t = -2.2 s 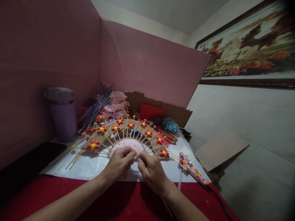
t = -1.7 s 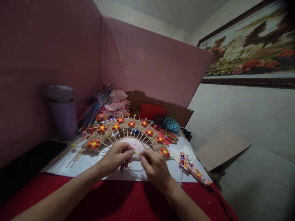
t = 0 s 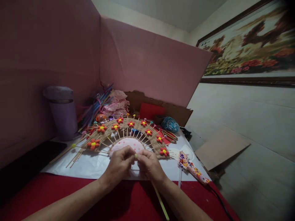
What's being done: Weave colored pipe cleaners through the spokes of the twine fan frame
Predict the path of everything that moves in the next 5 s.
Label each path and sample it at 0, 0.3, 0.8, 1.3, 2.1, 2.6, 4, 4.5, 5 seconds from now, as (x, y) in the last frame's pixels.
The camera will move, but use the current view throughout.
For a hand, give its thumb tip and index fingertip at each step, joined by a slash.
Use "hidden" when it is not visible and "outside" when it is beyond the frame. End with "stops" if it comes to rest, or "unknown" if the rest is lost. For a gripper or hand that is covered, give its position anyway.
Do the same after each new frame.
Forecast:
yellow-green pipe cleaner: (157, 193) (155, 195) (159, 193) (158, 194) (159, 198) (139, 185) (155, 193) (135, 152) (138, 158)
right hand: (136, 154)/(139, 160) (136, 155)/(135, 161) (138, 153)/(139, 160) (139, 152)/(140, 160) (139, 153)/(140, 160) (138, 153)/(138, 158) (140, 153)/(140, 155) (136, 158)/(132, 161) (140, 152)/(141, 157)

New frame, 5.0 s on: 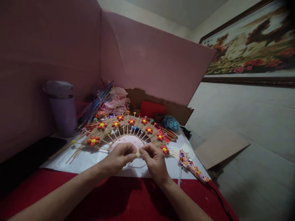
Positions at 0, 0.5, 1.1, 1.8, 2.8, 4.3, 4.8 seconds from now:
yellow-green pipe cleaner: (138, 155) (135, 149) (140, 154) (137, 148) (137, 151) (134, 149) (137, 156)
left hand: (140, 155)/(134, 159) (136, 148)/(133, 153) (141, 154)/(136, 158) (137, 148)/(134, 153) (139, 150)/(135, 154) (138, 148)/(133, 152) (140, 156)/(135, 159)
right hand: (140, 149)/(141, 154) (136, 157)/(135, 164) (142, 149)/(143, 154) (138, 154)/(135, 154) (138, 153)/(138, 160) (138, 155)/(136, 159) (139, 153)/(141, 157)

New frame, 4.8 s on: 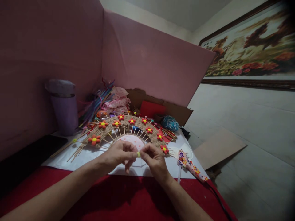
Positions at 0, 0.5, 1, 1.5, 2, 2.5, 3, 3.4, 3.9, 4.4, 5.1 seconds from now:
yellow-green pipe cleaner: (138, 155) (139, 149) (138, 149) (139, 148) (136, 154) (136, 157) (138, 149) (139, 149) (139, 150) (146, 162) (146, 144)
left hand: (141, 155)/(136, 158) (142, 148)/(138, 150) (140, 150)/(140, 151) (140, 150)/(140, 154) (138, 155)/(135, 160) (137, 157)/(134, 162) (141, 150)/(140, 151) (140, 150)/(140, 150) (140, 152)/(141, 149) (138, 144)/(136, 148) (134, 138)/(130, 142)
right hand: (140, 151)/(142, 156) (140, 152)/(137, 155) (139, 152)/(137, 155) (141, 152)/(138, 155) (138, 154)/(138, 160) (138, 157)/(140, 164) (140, 153)/(138, 155) (141, 152)/(140, 153) (141, 153)/(140, 154) (150, 140)/(147, 141) (164, 132)/(164, 130)

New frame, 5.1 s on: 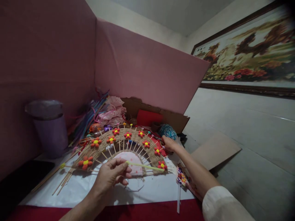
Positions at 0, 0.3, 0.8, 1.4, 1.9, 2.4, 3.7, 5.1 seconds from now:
yellow-green pipe cleaner: (144, 166) (143, 165) (135, 159) (128, 139) (138, 151) (143, 161) (136, 186) (136, 186)
small yellow-green pipe cleaner coil: hidden hidden hidden hidden hidden hidden (128, 164) (135, 177)
gold-handled scissors: (158, 140) (160, 140) (171, 136) (150, 183) (141, 184) (141, 186) (160, 141) (165, 144)
left hand: (130, 163)/(126, 165) (129, 161)/(126, 163) (124, 159)/(121, 158) (118, 155)/(115, 153) (123, 159)/(122, 158) (127, 164)/(127, 164) (129, 164)/(127, 169) (132, 178)/(134, 186)
right hand: (162, 144)/(162, 141) (162, 144)/(162, 141) (176, 140)/(174, 132) (157, 214)/(154, 186) (135, 199)/(137, 184) (139, 197)/(135, 183) (164, 144)/(161, 140) (139, 181)/(135, 183)

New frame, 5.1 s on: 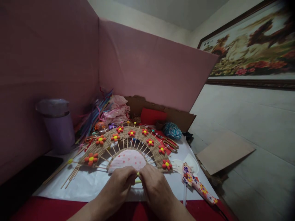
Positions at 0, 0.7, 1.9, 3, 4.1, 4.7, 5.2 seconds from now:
small yellow-green pipe cleaner coil: (138, 174) (139, 178) (139, 181) hidden hidden hidden (170, 178)
floral hot glue gun: (196, 183) (196, 183) (196, 183) (195, 176) (224, 174) (206, 178) (195, 178)
white half-round pad: (192, 163) (192, 163) (192, 163) (192, 163) (196, 168) (212, 182) (212, 182)
left hand: (136, 175)/(138, 183) (137, 181)/(136, 188) (139, 180)/(132, 191) (186, 160)/(184, 155) (186, 153)/(184, 154) (174, 160)/(171, 173) (175, 180)/(171, 190)
right hand: (142, 178)/(139, 180) (142, 182)/(141, 186) (163, 168)/(158, 171) (197, 182)/(197, 173) (228, 176)/(219, 169) (199, 178)/(196, 191) (179, 181)/(178, 179)

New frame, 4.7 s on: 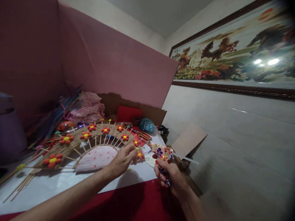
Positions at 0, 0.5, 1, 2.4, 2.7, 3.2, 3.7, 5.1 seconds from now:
small yellow-green pipe cleaner coil: hidden (137, 164) (137, 166) hidden hidden hidden (141, 175) hidden
floral hot glue gun: (163, 157) (154, 158) (149, 159) (190, 156) (186, 156) (179, 158) (168, 159) (172, 159)
white half-round pad: (150, 161) (150, 161) (150, 161) (150, 161) (150, 161) (150, 161) (157, 158) hidden
left hand: (139, 148)/(138, 159) (139, 164)/(136, 174) (139, 166)/(136, 178) (157, 172)/(158, 172) (159, 168)/(159, 170) (145, 166)/(144, 171) (153, 160)/(153, 147) (166, 152)/(161, 156)
right hand: (158, 158)/(156, 169) (143, 164)/(144, 163) (139, 164)/(140, 162) (180, 157)/(180, 155) (176, 157)/(176, 155) (171, 160)/(170, 158) (162, 162)/(159, 161) (165, 161)/(163, 163)

